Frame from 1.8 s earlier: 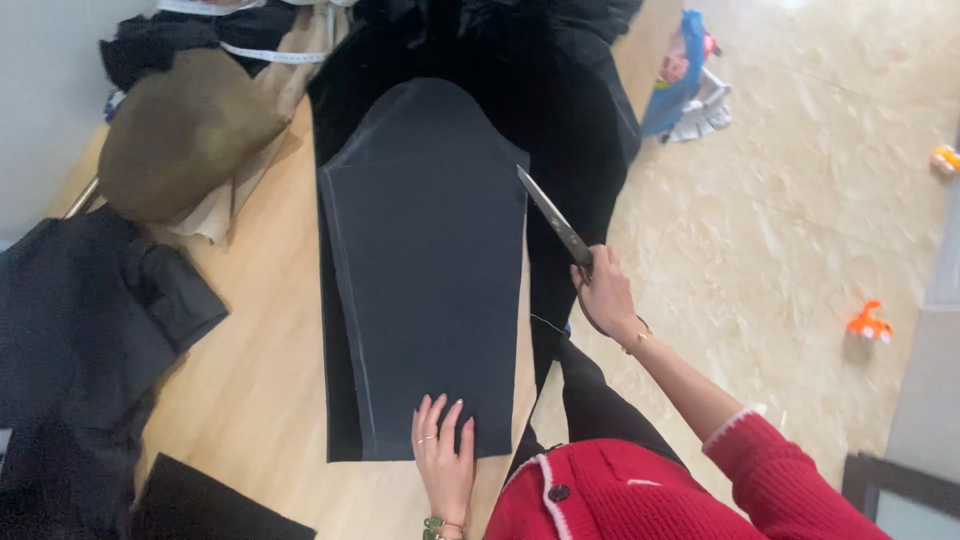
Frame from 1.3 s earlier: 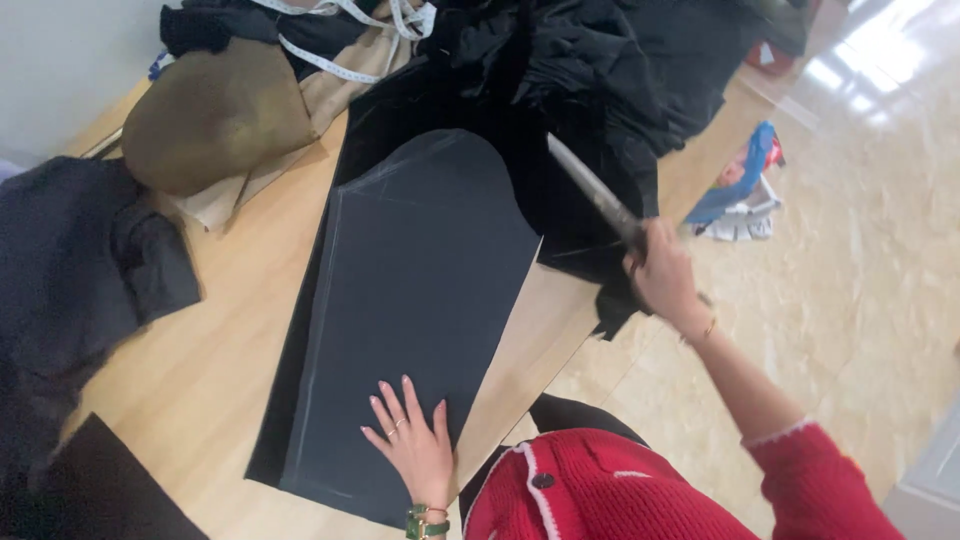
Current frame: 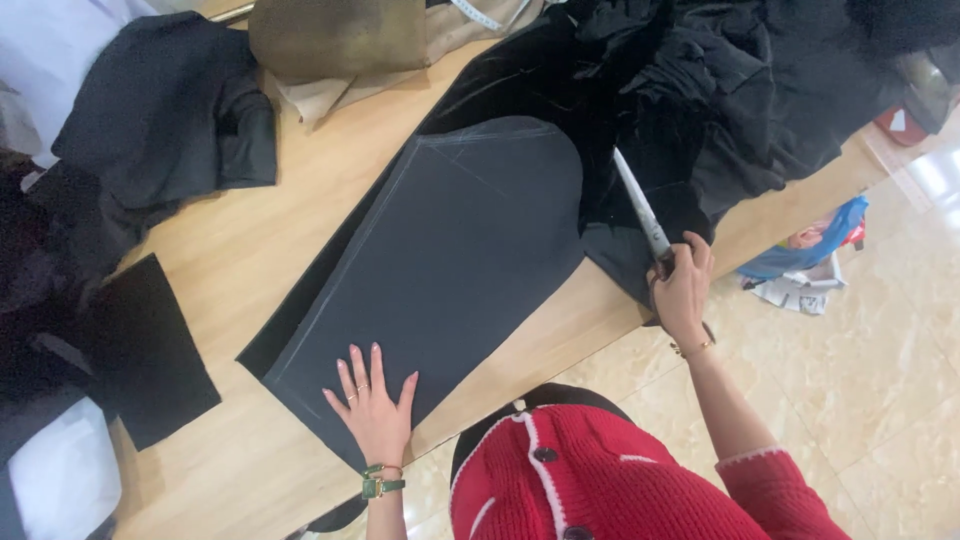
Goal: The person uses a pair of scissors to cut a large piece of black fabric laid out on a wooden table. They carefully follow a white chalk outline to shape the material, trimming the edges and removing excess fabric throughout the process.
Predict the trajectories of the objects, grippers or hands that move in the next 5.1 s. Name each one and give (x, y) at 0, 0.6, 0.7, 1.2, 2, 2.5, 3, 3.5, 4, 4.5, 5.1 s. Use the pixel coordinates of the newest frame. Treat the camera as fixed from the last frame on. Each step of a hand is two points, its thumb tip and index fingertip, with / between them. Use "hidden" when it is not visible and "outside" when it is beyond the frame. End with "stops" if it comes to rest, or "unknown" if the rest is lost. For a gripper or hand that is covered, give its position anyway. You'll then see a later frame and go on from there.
large metal tailor scissors: (660, 246) (773, 161) (763, 150) (672, 199) (701, 216) (669, 297) (666, 342) (632, 330) (628, 333) (616, 322) (595, 311)
left hand: (415, 376)/(375, 346) (499, 336)/(475, 297) (538, 313)/(517, 273) (605, 268)/(577, 222) (631, 284)/(621, 244) (564, 285)/(568, 268) (580, 294)/(570, 257) (592, 300)/(584, 268) (592, 299)/(584, 266) (591, 299)/(580, 267) (583, 300)/(577, 264)
right hand: (660, 268)/(667, 255) (772, 203)/(780, 187) (752, 191)/(769, 177) (663, 215)/(687, 200) (680, 241)/(700, 231) (658, 321)/(664, 305) (686, 345)/(654, 372) (631, 330)/(610, 333) (608, 328)/(611, 323) (617, 316)/(598, 339) (600, 313)/(577, 320)

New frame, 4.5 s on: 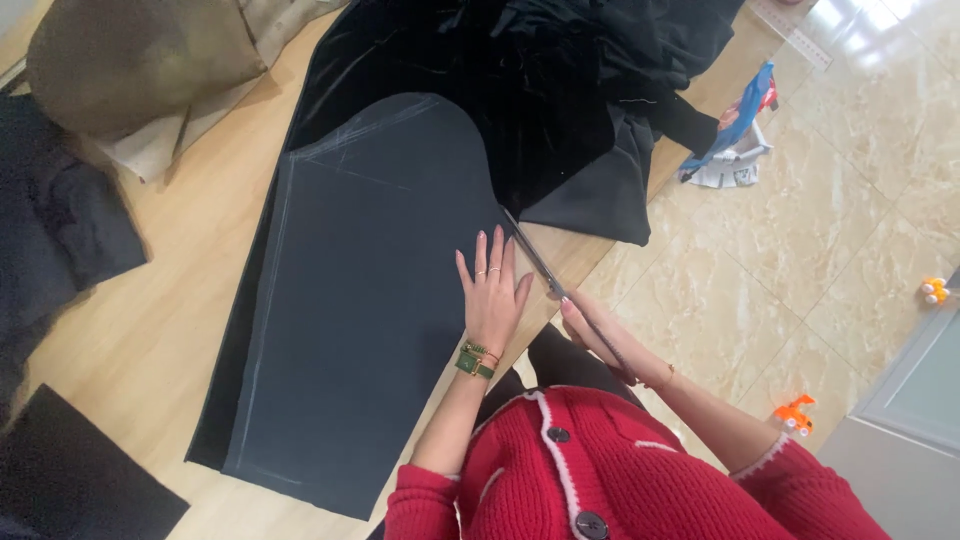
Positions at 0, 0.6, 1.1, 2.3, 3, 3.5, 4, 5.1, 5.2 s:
large metal tailor scissors: (561, 295) (539, 287) (523, 274) (502, 256) (505, 237) (522, 223) (527, 205) (544, 156) (544, 154)
left hand: (533, 272)/(512, 242) (526, 275)/(508, 240) (520, 272)/(504, 236) (465, 271)/(490, 238) (465, 273)/(489, 239) (469, 268)/(491, 235) (480, 266)/(493, 233) (492, 179)/(465, 154) (485, 158)/(456, 134)
right hand: (559, 291)/(549, 317) (544, 289)/(524, 301) (523, 283)/(510, 303) (502, 253)/(489, 275) (502, 232)/(486, 249) (521, 212)/(503, 228) (523, 198)/(508, 220) (543, 148)/(535, 177) (545, 145)/(535, 176)

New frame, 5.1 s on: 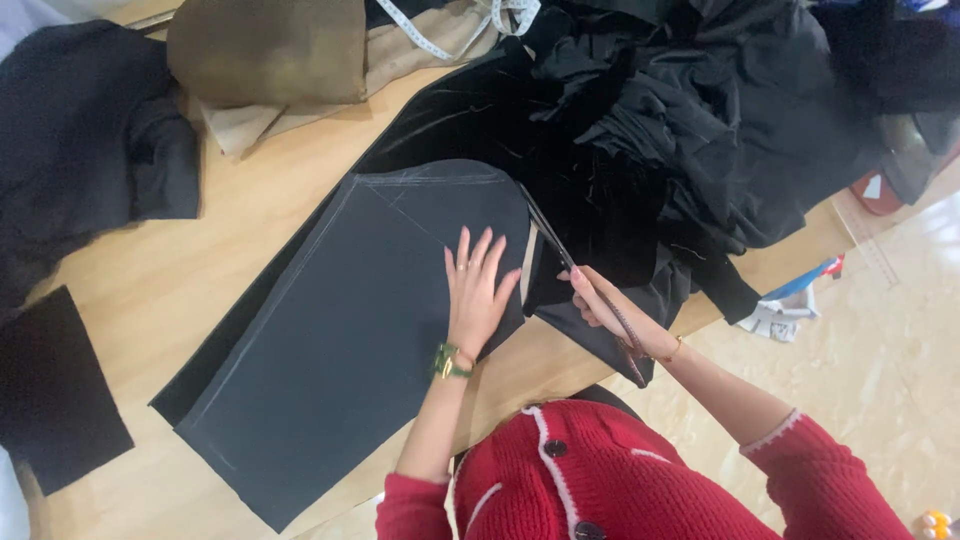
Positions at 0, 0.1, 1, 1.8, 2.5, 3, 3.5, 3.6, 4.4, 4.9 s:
large metal tailor scissors: (574, 270) (576, 267) (578, 238) (583, 224) (594, 226) (584, 222) (599, 225) (586, 221) (580, 229) (585, 216)
left hand: (519, 270)/(505, 236) (522, 246)/(505, 214) (510, 198)/(488, 165) stops
right hand: (575, 266)/(560, 282) (577, 263)/(561, 280) (578, 235)/(569, 268) (583, 221)/(579, 255) (592, 217)/(592, 257) (582, 211)/(582, 250) (597, 211)/(606, 257) (582, 209)/(591, 249) (572, 228)/(568, 234) (580, 211)/(575, 239)

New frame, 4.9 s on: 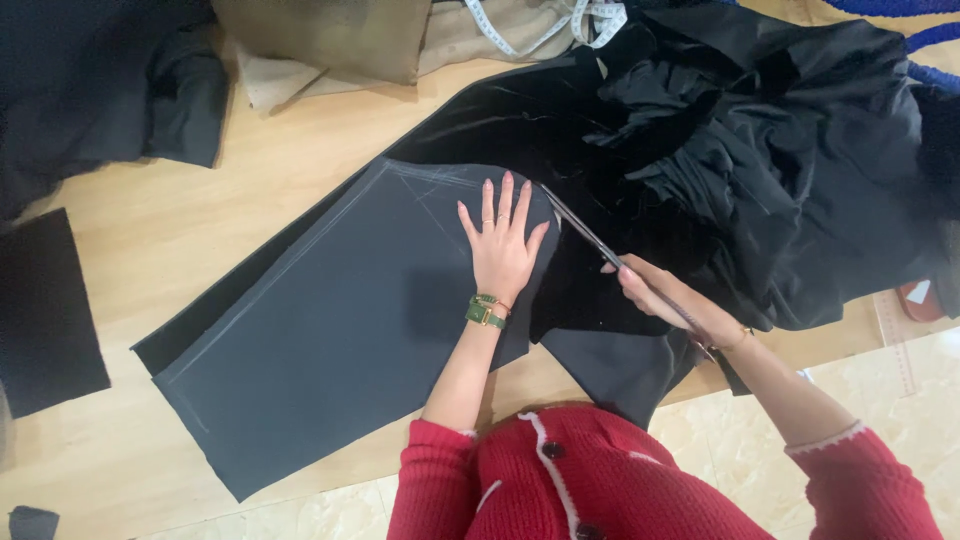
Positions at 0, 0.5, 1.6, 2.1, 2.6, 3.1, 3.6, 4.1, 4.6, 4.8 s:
large metal tailor scissors: (621, 266) (621, 264) (626, 231) (610, 214) (608, 194) (585, 184) (584, 177) (557, 172) (542, 173) (534, 176)
left hand: (548, 222)/(531, 182) (546, 231)/(525, 191) (509, 211)/(489, 174) (509, 211)/(488, 173) (469, 204)/(441, 171) (455, 201)/(423, 169) (450, 198)/(420, 166) (437, 198)/(404, 168) (419, 189)/(384, 164) (419, 188)/(383, 161)
right hand: (619, 261)/(603, 284) (621, 258)/(620, 299) (617, 232)/(610, 247) (598, 215)/(586, 220) (597, 204)/(592, 210) (577, 190)/(567, 194) (577, 184)/(581, 199) (543, 188)/(561, 192) (528, 189)/(539, 193) (523, 192)/(530, 193)

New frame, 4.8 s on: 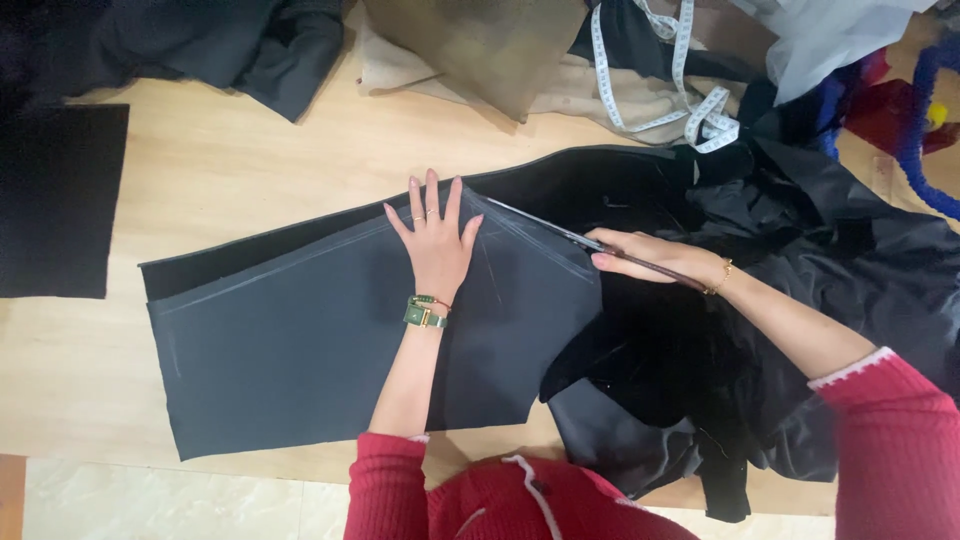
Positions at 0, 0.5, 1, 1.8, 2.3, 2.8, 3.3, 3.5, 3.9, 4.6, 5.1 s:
large metal tailor scissors: (600, 247) (587, 247) (570, 244) (549, 241) (551, 237) (644, 368) (693, 341) (684, 339) (681, 339) (678, 334) (669, 363)
dark sleeve-shaped fabric piece with chalk lines: (370, 321) (370, 321) (370, 321) (370, 321) (370, 321) (365, 333) (327, 323) (315, 323) stops
left hand: (482, 215)/(459, 178) (482, 212)/(460, 175) (482, 213)/(457, 175) (479, 212)/(451, 176) (480, 212)/(451, 176) (437, 319)/(398, 285) (332, 350)/(300, 308) (313, 355)/(287, 309) (398, 385)/(370, 342) (497, 368)/(463, 321) (495, 316)/(489, 301)
right hand: (586, 260)/(588, 260) (568, 255)/(578, 260) (561, 248)/(572, 266) (541, 246)/(551, 260) (537, 242)/(546, 248) (627, 377)/(647, 352) (663, 338)/(707, 328) (657, 341)/(705, 330) (653, 344)/(694, 338) (655, 349)/(693, 337) (653, 374)/(656, 341)

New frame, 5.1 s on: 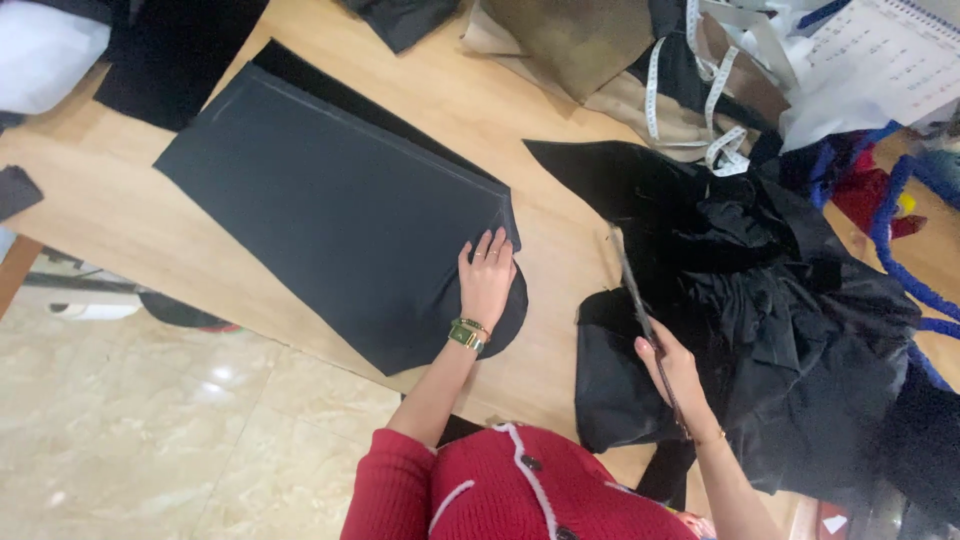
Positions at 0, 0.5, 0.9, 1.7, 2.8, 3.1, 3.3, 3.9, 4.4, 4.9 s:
large metal tailor scissors: (650, 333) (613, 330) (589, 295) (585, 289) (580, 284) (550, 267) (548, 265) (523, 243) (507, 230) (483, 214)
dark sleeve-shaped fabric piece with chalk lines: (353, 213) (367, 238) (368, 238) (369, 238) (373, 241) (373, 242) (370, 241) stops
left hand: (509, 257)/(508, 243) (513, 317)/(511, 311) (512, 320)/(514, 315) (512, 321)/(514, 316) (512, 320)/(513, 316) (511, 321)/(513, 317) (512, 320)/(513, 316) (510, 322)/(510, 319) (505, 324)/(506, 319) (501, 325)/(502, 322)
right hand: (634, 336)/(642, 315) (625, 335)/(605, 350) (597, 301)/(574, 297) (587, 291)/(587, 317) (580, 289)/(563, 292) (552, 274)/(545, 288) (552, 270)/(546, 289) (526, 241)/(520, 257) (503, 227)/(498, 240) (472, 220)/(474, 217)

